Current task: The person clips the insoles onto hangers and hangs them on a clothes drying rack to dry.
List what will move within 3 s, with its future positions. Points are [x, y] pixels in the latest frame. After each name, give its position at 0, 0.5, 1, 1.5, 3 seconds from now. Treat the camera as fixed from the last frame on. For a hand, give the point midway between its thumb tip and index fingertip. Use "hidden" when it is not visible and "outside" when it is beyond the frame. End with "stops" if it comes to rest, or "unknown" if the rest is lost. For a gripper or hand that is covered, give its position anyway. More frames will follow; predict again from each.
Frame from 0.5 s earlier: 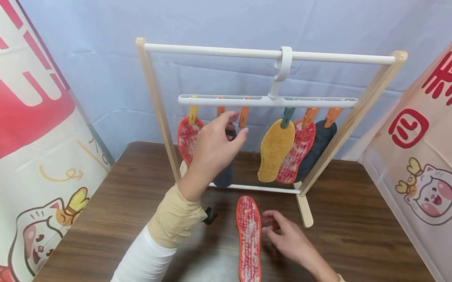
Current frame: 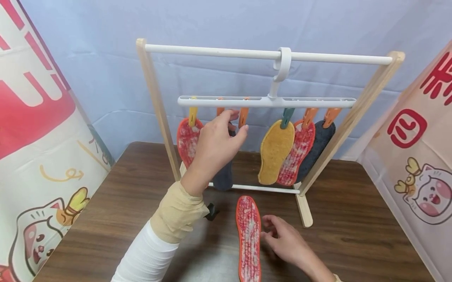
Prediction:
right hand: [267, 225] [264, 230] [262, 229] [256, 227] [259, 224]

